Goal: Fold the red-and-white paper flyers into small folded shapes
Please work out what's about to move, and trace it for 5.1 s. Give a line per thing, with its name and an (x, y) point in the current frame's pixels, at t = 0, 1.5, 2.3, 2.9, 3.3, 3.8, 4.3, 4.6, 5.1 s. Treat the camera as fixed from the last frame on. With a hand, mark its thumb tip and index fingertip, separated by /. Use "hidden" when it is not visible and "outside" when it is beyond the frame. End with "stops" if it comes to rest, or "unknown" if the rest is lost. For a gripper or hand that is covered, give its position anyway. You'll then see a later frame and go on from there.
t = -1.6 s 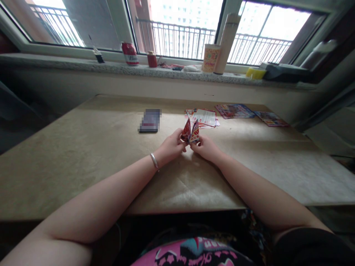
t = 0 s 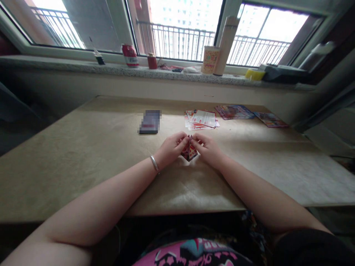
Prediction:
folded red-and-white paper flyer: (190, 150) (191, 148) (190, 145) (189, 139) (189, 138) (189, 140) (192, 138) stops
left hand: (190, 140)/(188, 145) (192, 144)/(190, 142) (192, 142)/(191, 142) (191, 143)/(190, 138) (191, 142)/(190, 139) (188, 144)/(186, 133) (187, 150)/(193, 149) (189, 154)/(195, 151) (189, 154)/(193, 152)
right hand: (190, 141)/(193, 146) (190, 142)/(190, 142) (190, 141)/(190, 139) (189, 143)/(190, 141) (189, 142)/(192, 141) (189, 143)/(194, 139) (194, 140)/(196, 139) (193, 142)/(194, 141) (193, 147)/(188, 147)

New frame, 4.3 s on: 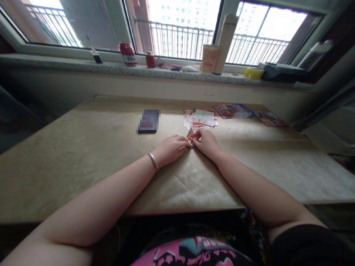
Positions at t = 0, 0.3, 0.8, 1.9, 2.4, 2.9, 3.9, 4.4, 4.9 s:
folded red-and-white paper flyer: (191, 137) (191, 137) (191, 138) (191, 141) (191, 141) (191, 141) (191, 141) (190, 140) (188, 145)
left hand: (186, 149)/(191, 148) (187, 153)/(194, 150) (188, 153)/(192, 151) (185, 153)/(193, 150) (185, 154)/(192, 149) (185, 154)/(189, 144) (182, 146)/(183, 147) (185, 151)/(194, 149) (181, 150)/(186, 148)
right hand: (193, 140)/(195, 138) (192, 141)/(192, 140) (192, 146)/(187, 146) (196, 141)/(188, 136) (193, 139)/(189, 133) (194, 137)/(191, 130) (193, 139)/(192, 131) (193, 139)/(191, 132) (187, 148)/(185, 141)

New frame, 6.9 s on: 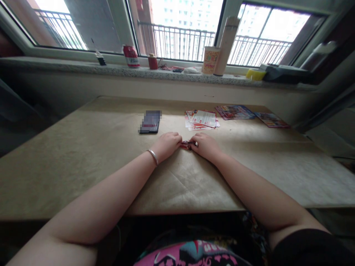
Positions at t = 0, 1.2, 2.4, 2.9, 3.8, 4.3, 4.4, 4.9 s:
left hand: (181, 143)/(179, 145) (183, 141)/(183, 142) (181, 142)/(183, 143) (171, 142)/(174, 144) (178, 141)/(180, 139) (182, 146)/(180, 145) stops
right hand: (191, 145)/(191, 145) (195, 138)/(194, 139) (190, 142)/(187, 143) (197, 144)/(191, 145) (194, 145)/(193, 142) stops

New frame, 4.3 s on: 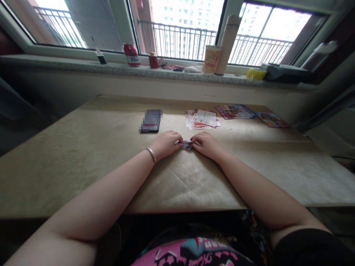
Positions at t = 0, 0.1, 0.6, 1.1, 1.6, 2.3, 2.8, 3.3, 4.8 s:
left hand: (183, 145)/(181, 144) (182, 145)/(181, 145) (184, 144)/(183, 145) (186, 140)/(183, 141) (187, 142)/(184, 140) (182, 143)/(184, 145) (187, 149)/(189, 150) (185, 147)/(188, 146) (188, 147)/(187, 138)
right hand: (193, 145)/(192, 145) (193, 145)/(191, 144) (192, 144)/(193, 145) (194, 140)/(191, 137) (194, 142)/(193, 142) (191, 146)/(189, 148) (191, 146)/(193, 144) (193, 144)/(194, 140) (191, 145)/(190, 139)

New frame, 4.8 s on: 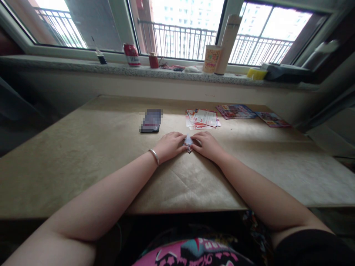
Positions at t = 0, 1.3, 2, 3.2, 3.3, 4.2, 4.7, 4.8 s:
left hand: (188, 147)/(187, 138) (185, 143)/(187, 144) (186, 146)/(187, 147) (186, 148)/(185, 148) (186, 148)/(187, 144) (184, 140)/(188, 137) (183, 143)/(186, 145) (182, 143)/(186, 146)
right hand: (191, 145)/(190, 139) (192, 142)/(189, 143) (195, 145)/(189, 146) (190, 147)/(194, 145) (189, 148)/(190, 144) (194, 143)/(192, 143) (193, 147)/(191, 146) (193, 147)/(191, 146)

